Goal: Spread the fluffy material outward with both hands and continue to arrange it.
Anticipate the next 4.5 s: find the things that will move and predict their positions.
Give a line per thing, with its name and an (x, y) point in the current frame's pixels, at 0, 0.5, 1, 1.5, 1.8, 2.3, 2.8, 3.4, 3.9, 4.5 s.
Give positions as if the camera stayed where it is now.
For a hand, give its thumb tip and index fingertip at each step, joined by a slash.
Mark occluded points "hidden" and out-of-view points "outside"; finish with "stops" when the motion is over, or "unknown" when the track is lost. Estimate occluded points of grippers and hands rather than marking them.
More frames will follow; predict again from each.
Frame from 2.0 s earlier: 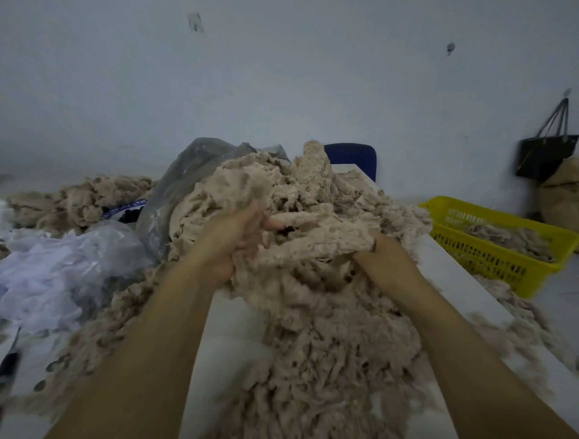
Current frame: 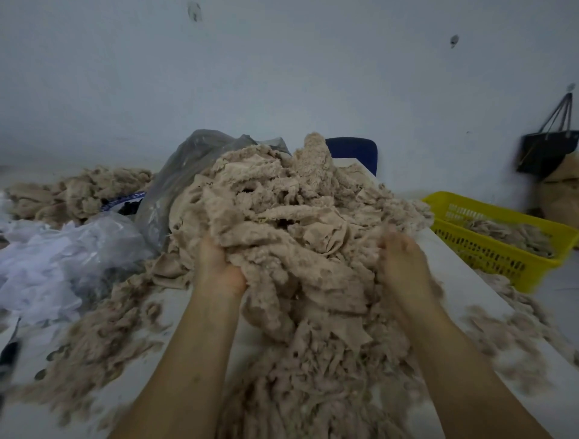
bunch of beige fluffy fabric strips: (262, 262) (237, 252) (172, 254) (210, 255) (230, 258) (272, 277) (284, 274) (281, 268) (213, 266) (237, 277)
left hand: (236, 204)/(259, 203) (207, 193)/(237, 190) (138, 189)/(174, 194) (213, 217)/(225, 225) (244, 224)/(253, 238) (289, 242)/(310, 248) (290, 243)/(291, 241) (315, 232)/(312, 242) (202, 199)/(209, 217) (216, 222)/(217, 229)
right hand: (389, 227)/(371, 243) (302, 268)/(314, 288) (378, 232)/(392, 259) (296, 207)/(293, 220) (319, 177)/(316, 179) (283, 270)/(281, 271) (302, 224)/(293, 237) (298, 215)/(294, 236) (301, 266)/(292, 260) (343, 168)/(337, 178)

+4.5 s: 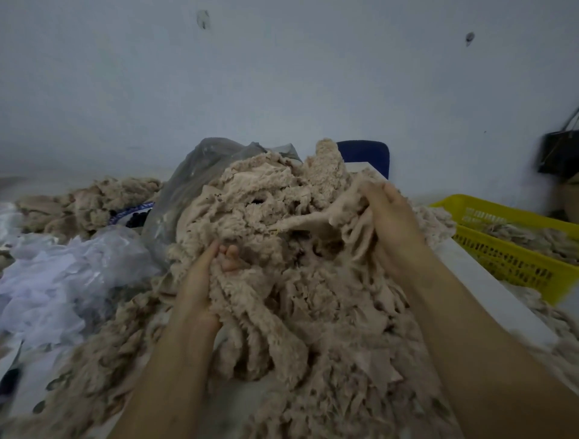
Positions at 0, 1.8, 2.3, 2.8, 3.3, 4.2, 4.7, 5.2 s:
bunch of beige fluffy fabric strips: (246, 299) (235, 287) (293, 280) (242, 284) (220, 288) (541, 288) hidden hidden
bunch of beige fluffy fabric scraps: hidden hidden hidden hidden hidden (380, 292) (323, 245) (272, 268)
left hand: (223, 239)/(225, 247) (267, 246)/(271, 247) (329, 231)/(327, 248) (212, 216)/(251, 216) (191, 213)/(214, 213) (369, 289)/(355, 281) (284, 215)/(289, 215) (183, 212)/(192, 206)
right hand: (359, 180)/(353, 191) (355, 196)/(337, 210) (307, 177)/(317, 213) (369, 265)/(356, 272) (365, 257)/(370, 266) (401, 252)/(396, 253) (355, 215)/(341, 228) (386, 263)/(403, 279)

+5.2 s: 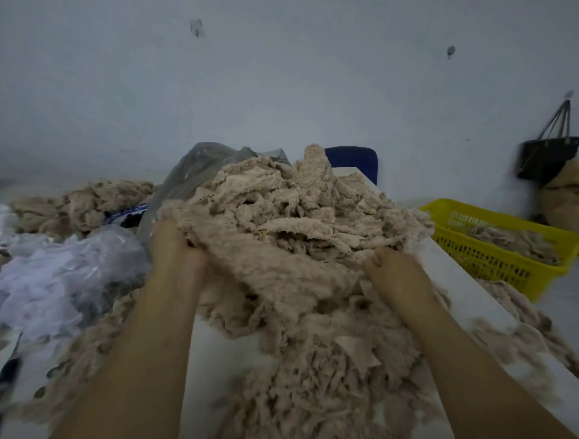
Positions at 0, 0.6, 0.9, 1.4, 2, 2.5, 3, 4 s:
bunch of beige fluffy fabric scraps: (262, 262) (209, 256) (263, 261) (258, 252) (260, 256) (243, 256) (300, 265) (234, 269)
left hand: (179, 210)/(188, 206) (151, 167)/(158, 164) (260, 215)/(271, 237) (207, 207)/(236, 203) (247, 205)/(252, 238) (228, 218)/(246, 219) (305, 189)/(293, 234) (223, 201)/(218, 207)
right hand: (368, 258)/(382, 272) (282, 292)/(280, 288) (333, 197)/(320, 197) (356, 261)/(352, 271) (327, 197)/(326, 221) (391, 192)/(373, 194) (304, 221)/(301, 216) (294, 314)/(303, 313)

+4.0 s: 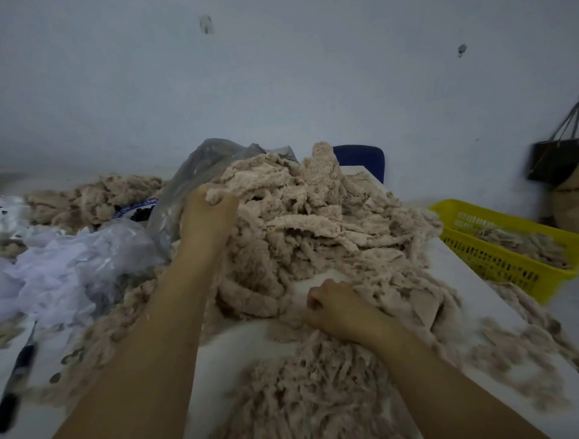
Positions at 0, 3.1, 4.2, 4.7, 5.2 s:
bunch of beige fluffy fabric scraps: (242, 262) (291, 221) hidden hidden hidden
bunch of beige fluffy fabric pieces: hidden hidden (349, 287) (284, 288) (309, 273)
left hand: (234, 196)/(228, 201) (245, 144)/(260, 155) (339, 291)/(338, 288) (241, 253)/(251, 254) (293, 254)/(316, 253)
right hand: (300, 309)/(309, 308) (334, 278)/(353, 289) (364, 277)/(372, 284) (385, 236)/(367, 245) (319, 259)/(316, 261)

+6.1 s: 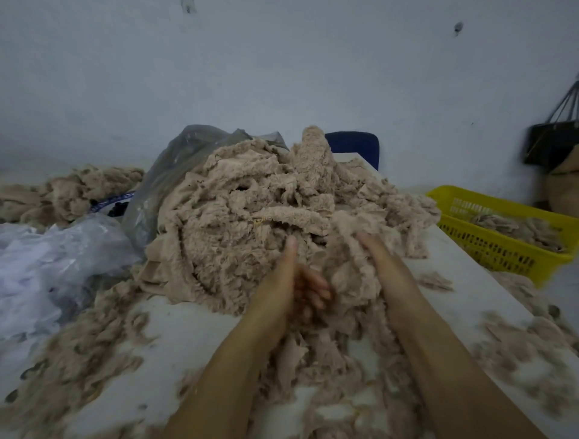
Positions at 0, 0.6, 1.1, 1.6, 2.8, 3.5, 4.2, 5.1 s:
bunch of beige fluffy fabric pieces: (348, 267) (318, 269) (287, 287) (290, 337) (265, 285) (284, 287) (299, 286) (264, 262)
left hand: (293, 236)/(324, 277) (284, 230)/(329, 251) (245, 241)/(271, 249) (303, 258)/(296, 274) (222, 229)/(223, 254) (263, 232)/(288, 236) (296, 225)/(280, 241) (234, 195)/(231, 222)
right hand: (354, 225)/(339, 235) (303, 267)/(316, 284) (315, 284)/(297, 249) (297, 289)/(269, 237) (345, 229)/(345, 244) (282, 265)/(289, 275) (329, 226)/(325, 263) (310, 270)/(324, 291)

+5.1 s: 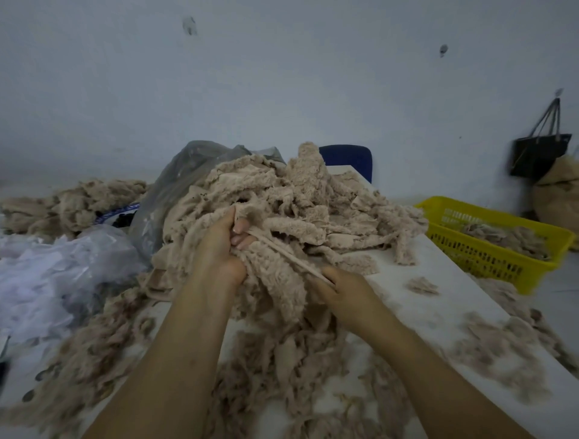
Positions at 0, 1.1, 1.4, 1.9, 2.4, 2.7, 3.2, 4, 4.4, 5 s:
bunch of beige fluffy fabric pieces: (264, 267) (270, 285) (299, 289) (253, 262) (263, 286) (271, 299) (260, 285) (264, 303) (270, 293) (277, 306)
left hand: (237, 206)/(235, 230) (278, 213)/(295, 243) (323, 240)/(333, 244) (232, 208)/(228, 212) (245, 231)/(240, 238) (265, 239)/(261, 248) (251, 222)/(243, 232) (262, 253)/(269, 259) (259, 218)/(283, 226) (282, 229)/(287, 250)
right hand: (306, 274)/(318, 293) (329, 202)/(325, 213) (302, 204)/(285, 211) (335, 272)/(333, 282) (328, 274)/(332, 272) (334, 218)/(346, 230) (318, 278)/(316, 283) (292, 246)/(301, 239) (288, 268)/(304, 284) (284, 258)/(276, 254)

